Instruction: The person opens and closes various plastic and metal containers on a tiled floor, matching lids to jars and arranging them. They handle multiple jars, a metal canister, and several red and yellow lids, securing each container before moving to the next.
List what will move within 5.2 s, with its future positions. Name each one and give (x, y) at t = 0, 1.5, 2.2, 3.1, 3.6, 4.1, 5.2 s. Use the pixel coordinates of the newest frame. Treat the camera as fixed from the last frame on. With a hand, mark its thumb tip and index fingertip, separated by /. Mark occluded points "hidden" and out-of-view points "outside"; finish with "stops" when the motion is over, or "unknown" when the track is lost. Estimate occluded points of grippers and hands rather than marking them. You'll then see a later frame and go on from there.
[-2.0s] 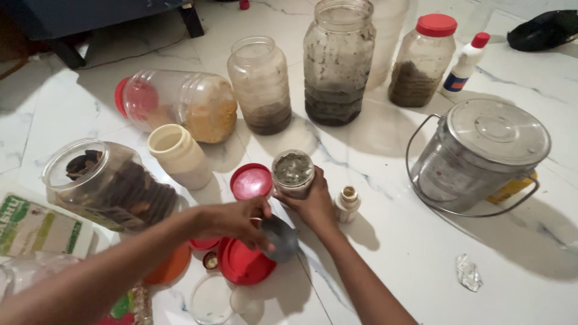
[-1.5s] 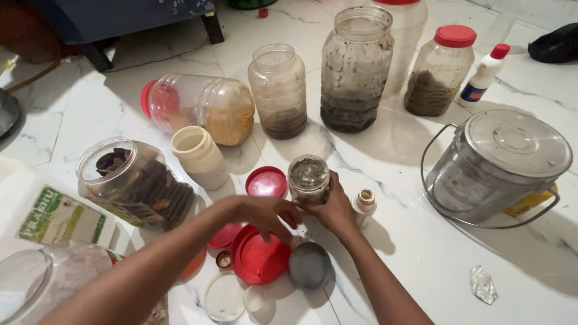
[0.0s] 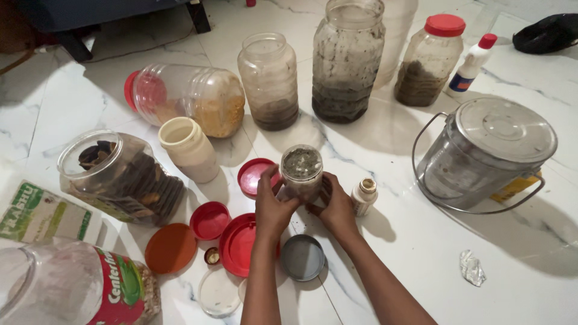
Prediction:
small clear jar with gray contents: (302, 173) (290, 143) stops
small white open bottle: (364, 196) (368, 196) (288, 182) stops
steel canister with wire handle: (480, 159) (480, 159) (480, 159) (467, 167) (430, 128) (434, 133) (433, 128)
round steel lid: (505, 130) (505, 130) (505, 130) (492, 138) (444, 102) (449, 105) (446, 98)
small yellow jar: (517, 187) (517, 187) (517, 187) (517, 187) (517, 187) (517, 187) (409, 208)
small yellow lid: hidden hidden hidden (564, 173) (564, 173) (564, 173) (425, 199)
left hand: (305, 198)/(277, 166) (314, 194)/(314, 189) (258, 168)/(246, 168) (444, 179)/(426, 157) (447, 178)/(423, 145) (350, 124)/(308, 112) (380, 195)/(366, 178)
right hand: (304, 209)/(318, 173) (360, 216)/(366, 182) (297, 198)/(306, 171) (534, 181)/(540, 174) (466, 159)/(473, 146) (435, 174)/(476, 159) (393, 204)/(420, 199)

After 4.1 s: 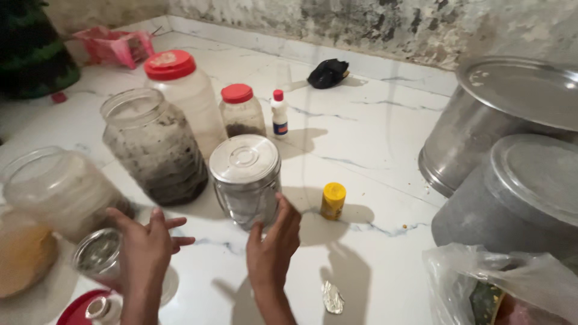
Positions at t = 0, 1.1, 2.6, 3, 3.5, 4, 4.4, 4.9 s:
small yellow jar: (333, 200) (260, 260) (244, 270) (243, 261) (245, 258) (273, 238) (313, 224) (309, 225)
small yellow lid: (334, 191) (254, 255) outside outside outside outside stops
left hand: (158, 213)/(110, 216) (219, 268)/(208, 253) (209, 291)/(216, 279) (215, 283)/(216, 262) (190, 303)/(173, 303) (212, 294)/(195, 281) (239, 254)/(212, 229) (229, 201)/(205, 177)
right hand: (258, 225)/(281, 199) (239, 267)/(263, 248) (226, 281)/(237, 252) (222, 281)/(253, 242) (231, 279)/(252, 243) (263, 259)/(291, 229) (294, 237)/(316, 216) (273, 181)/(280, 171)

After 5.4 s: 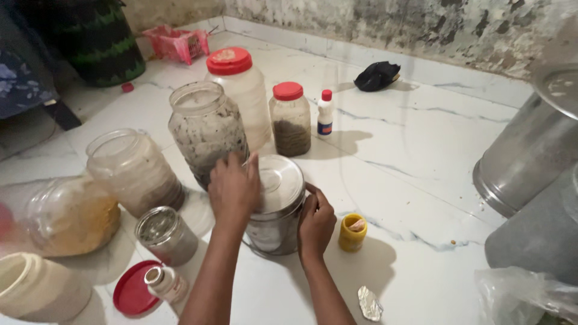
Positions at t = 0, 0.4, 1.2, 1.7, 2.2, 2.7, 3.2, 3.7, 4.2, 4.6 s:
steel canister with wire handle: (275, 211) (267, 216) (257, 225) (244, 234) (240, 241) (245, 253) (263, 238) stops
round steel lid: (274, 183) (266, 192) (255, 198) (241, 206) (237, 212) (238, 245) (259, 264) (260, 271) (260, 271) (256, 282)
left hand: (255, 157)/(241, 158) (251, 152)/(237, 164) (251, 162)/(240, 166) (234, 168)/(221, 184) (218, 175)/(209, 195) (203, 203)/(208, 222) (211, 230)/(220, 237) (209, 246)/(221, 243) (217, 253)/(225, 255) (214, 267)/(217, 279)
right hand: (314, 193)/(308, 184) (313, 201)/(304, 192) (297, 194)/(285, 194) (279, 191)/(275, 202) (275, 190)/(278, 206) (273, 188)/(266, 199) (217, 204)/(219, 204) (205, 223)/(208, 221) (204, 225)/(207, 222) (202, 228)/(207, 224)

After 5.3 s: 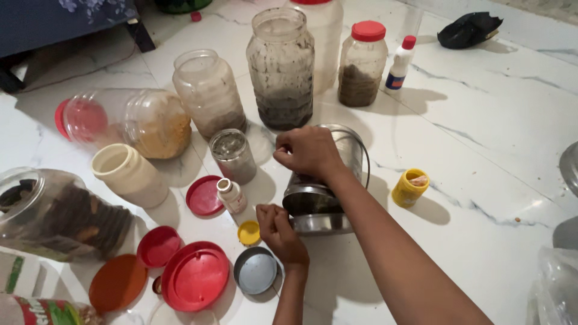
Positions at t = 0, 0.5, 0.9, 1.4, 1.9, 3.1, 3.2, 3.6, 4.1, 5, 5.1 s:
steel canister with wire handle: (325, 172) (334, 146) (340, 142) (340, 142) (340, 142) (348, 170) (348, 170) (349, 169) (348, 168) (353, 166) (353, 166)
round steel lid: (321, 223) (316, 196) (310, 199) (295, 201) (281, 185) (255, 182) (256, 183) (260, 183) (260, 184) (266, 184) (266, 183)
left hand: (281, 210)/(284, 219) (274, 185)/(275, 190) (274, 184)/(273, 193) (264, 187)/(262, 192) (231, 188)/(233, 179) (209, 199)/(226, 188) (210, 199)/(227, 189) (214, 199)/(231, 188) (214, 199)/(231, 189) (220, 196)/(238, 191) (221, 197)/(239, 192)
right hand: (279, 150)/(281, 148) (380, 123)/(378, 130) (382, 131)/(392, 124) (326, 181)/(319, 201) (323, 178)/(321, 171) (362, 199)/(385, 184) (364, 200)/(386, 182) (363, 199)/(388, 182) stops

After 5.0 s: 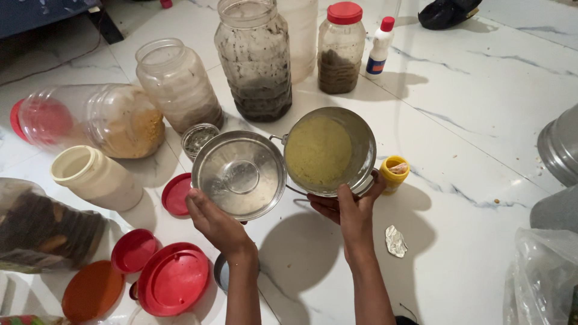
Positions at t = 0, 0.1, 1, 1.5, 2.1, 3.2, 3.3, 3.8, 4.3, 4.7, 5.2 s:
steel canister with wire handle: (330, 152) (330, 152) (372, 106) (492, 112) (488, 116) stops
round steel lid: (238, 176) (239, 176) (277, 161) (278, 191) (265, 180) (230, 210) (239, 207) stops
red-lidded jar with brown powder: (340, 49) (340, 49) (340, 49) (340, 49) (340, 49) (340, 49) (340, 49) (340, 49) (340, 48) (333, 60) (316, 143)
left hand: (190, 192)/(211, 186) (191, 193)/(212, 186) (264, 178)/(249, 175) (276, 213)/(259, 202) (251, 199)/(232, 193) (253, 188)/(242, 177) (261, 172)/(251, 160) (292, 60)/(277, 28) (281, 73)/(264, 44) (280, 81)/(265, 59) (319, 156)/(302, 78)
right hand: (343, 185)/(369, 168) (344, 185)/(370, 168) (367, 104)/(390, 129) (466, 117)/(492, 149) (276, 186)/(297, 166) (300, 188)/(293, 187) (306, 172)/(303, 162) (330, 61)/(350, 11) (332, 62)/(333, 9) (329, 61)/(340, 18) (294, 130)/(308, 82)

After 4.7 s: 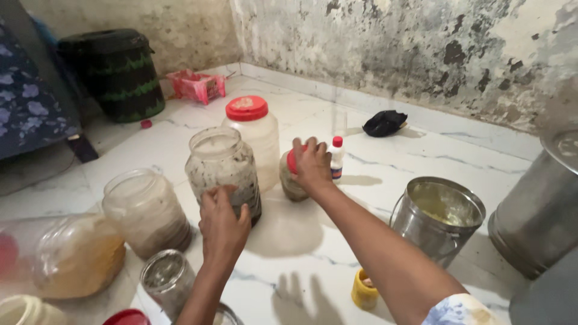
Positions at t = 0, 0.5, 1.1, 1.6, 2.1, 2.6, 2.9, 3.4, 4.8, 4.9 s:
red-lidded jar with brown powder: (295, 176) (281, 265) (278, 271) (276, 268) (271, 263) (270, 261) (272, 260) (273, 266) stops
left hand: (246, 206)/(231, 187) (284, 284)/(263, 209) (284, 254)/(262, 218) (293, 253)/(264, 215) (298, 234)/(247, 219) (277, 257)/(270, 216) (300, 237)/(249, 221) (259, 207)/(268, 205) (294, 258)/(258, 202) (292, 252)/(262, 205)
right hand: (291, 177)/(297, 145) (260, 252)/(271, 205) (260, 278)/(282, 223) (262, 265)/(285, 218) (271, 248)/(280, 222) (257, 263)/(277, 220) (267, 247)/(284, 221) (251, 266)/(281, 228) (261, 251)/(272, 224) (263, 249)/(271, 229)

